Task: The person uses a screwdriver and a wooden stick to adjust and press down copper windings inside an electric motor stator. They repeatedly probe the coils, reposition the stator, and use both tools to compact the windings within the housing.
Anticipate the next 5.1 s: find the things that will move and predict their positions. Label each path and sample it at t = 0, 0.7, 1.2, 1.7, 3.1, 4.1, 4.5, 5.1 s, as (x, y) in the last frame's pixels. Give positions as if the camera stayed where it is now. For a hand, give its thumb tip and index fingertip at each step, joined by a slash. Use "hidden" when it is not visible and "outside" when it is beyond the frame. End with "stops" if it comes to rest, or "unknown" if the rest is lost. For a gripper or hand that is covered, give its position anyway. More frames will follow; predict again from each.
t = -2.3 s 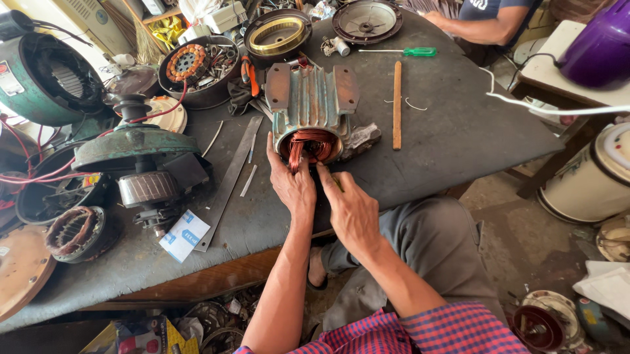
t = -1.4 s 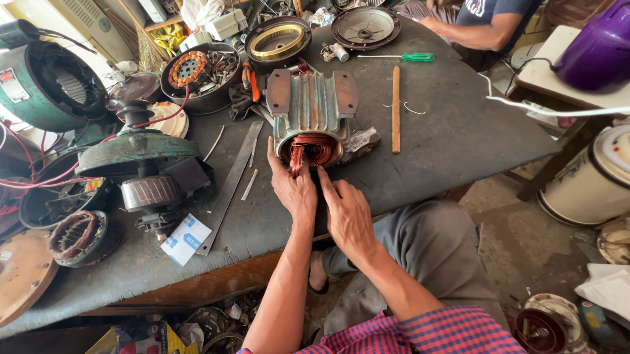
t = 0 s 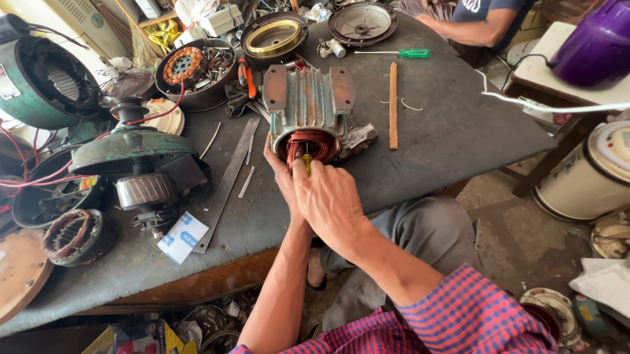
yellow-handled screwdriver: (307, 161) (314, 159) (329, 173) (328, 171) (332, 165) (331, 170) (336, 169) (407, 140)
right hand: (305, 185)/(305, 161) (315, 178)/(310, 155) (331, 183)/(325, 162) (332, 182)/(324, 161) (334, 176)/(331, 157) (336, 179)/(331, 160) (342, 181)/(338, 164) (364, 167)/(359, 152)

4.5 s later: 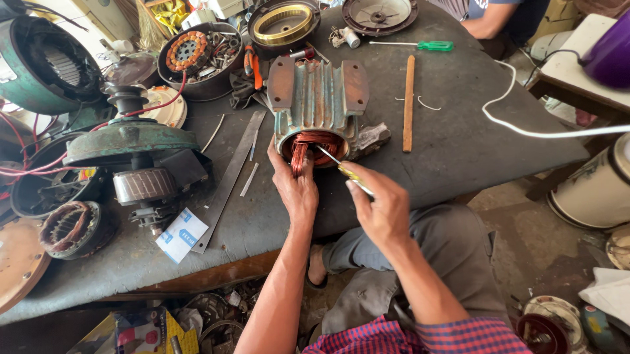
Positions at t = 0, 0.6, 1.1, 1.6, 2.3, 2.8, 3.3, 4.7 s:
finned motor stator with copper windings: (315, 110) (317, 111) (319, 112) (321, 112) (319, 111) (313, 110) (310, 107) (308, 99)
yellow-handled screwdriver: (344, 169) (422, 143) stops
left hand: (306, 155)/(279, 132) (309, 158)/(279, 132) (308, 160)/(278, 134) (312, 164)/(279, 135) (311, 162)/(278, 136) (305, 158)/(275, 133) (305, 154)/(263, 134) (303, 145)/(283, 132)
right hand: (349, 182)/(346, 164) (373, 168)/(369, 153) (330, 184)/(322, 156) (328, 189)/(326, 156) (324, 190)/(320, 151) (323, 184)/(314, 151) (321, 177)/(316, 143) (321, 172)/(311, 133)

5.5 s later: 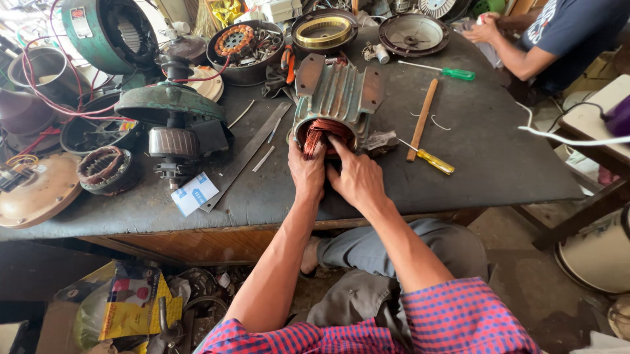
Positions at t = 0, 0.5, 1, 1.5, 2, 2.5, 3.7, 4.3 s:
yellow-handled screwdriver: (425, 155) (425, 155) (425, 155) (425, 155) (425, 155) (424, 154) (341, 146) (337, 147)
right hand: (330, 168)/(332, 132) (331, 169)/(333, 133) (330, 170)/(332, 132) (335, 168)/(334, 136) (340, 169)/(343, 132) (426, 160)/(430, 143) (349, 162)/(342, 145) (339, 160)/(335, 146)

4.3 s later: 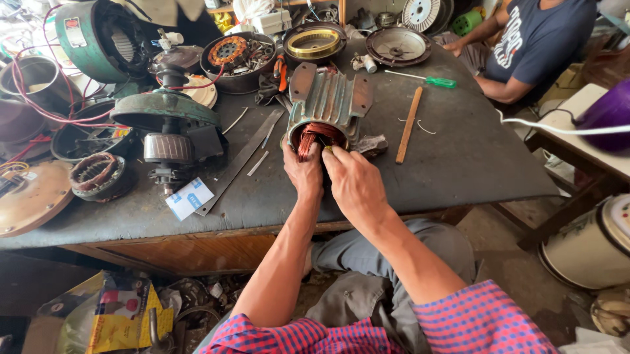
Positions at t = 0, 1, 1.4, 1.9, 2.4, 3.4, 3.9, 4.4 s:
yellow-handled screwdriver: (330, 150) (333, 152) (329, 156) (335, 172) (332, 171) (328, 175) hidden hidden
right hand: (332, 165)/(327, 151) (331, 169)/(331, 150) (333, 173)/(327, 155) (332, 174)/(332, 154) (330, 173)/(332, 154) (326, 178)/(325, 156) (323, 179)/(321, 156) (315, 179)/(319, 157)

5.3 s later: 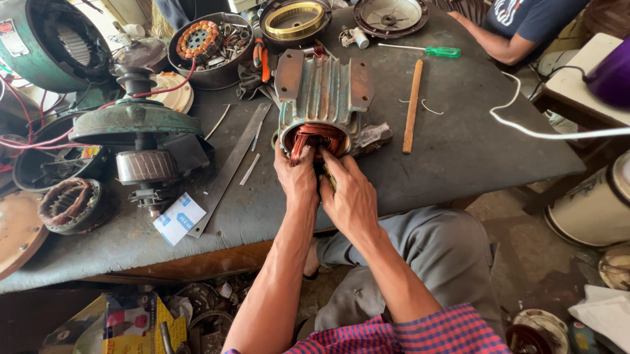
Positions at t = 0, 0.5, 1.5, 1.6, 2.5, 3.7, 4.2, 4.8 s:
finned motor stator with copper windings: (319, 105) (320, 105) (323, 104) (322, 105) (322, 105) (310, 104) (314, 106) (303, 105)
left hand: (309, 144)/(297, 131) (308, 145)/(298, 131) (309, 145)/(299, 131) (309, 145)/(299, 131) (308, 171)/(299, 132) (250, 49)/(288, 50) (245, 49)/(289, 53) (224, 70)/(268, 66)
right hand: (324, 178)/(325, 148) (323, 176)/(322, 149) (325, 173)/(323, 150) (325, 173)/(323, 150) (318, 174)/(318, 148) (305, 181)/(310, 160) (311, 180)/(316, 154) (312, 183)/(315, 161)

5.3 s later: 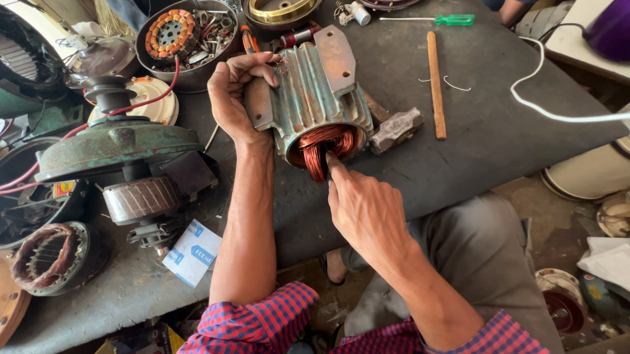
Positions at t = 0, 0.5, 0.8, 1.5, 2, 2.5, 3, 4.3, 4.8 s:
finned motor stator with copper windings: (313, 98) (316, 98) (320, 98) (326, 100) (322, 100) (321, 101) (323, 100) (317, 100) (317, 102)
left hand: (215, 67)/(266, 56) (217, 67)/(267, 59) (225, 65)/(271, 63) (242, 64)/(285, 60) (232, 65)/(277, 61) (231, 65)/(273, 62) (233, 64)/(275, 61) (236, 61)/(280, 56) (234, 62)/(276, 60)
right hand: (332, 183)/(332, 156) (336, 184)/(333, 152) (337, 183)/(333, 152) (341, 180)/(340, 158) (337, 194)/(342, 158) (349, 194)/(338, 156) (350, 192)/(338, 157) (334, 187)/(336, 153) (335, 184)/(331, 150)

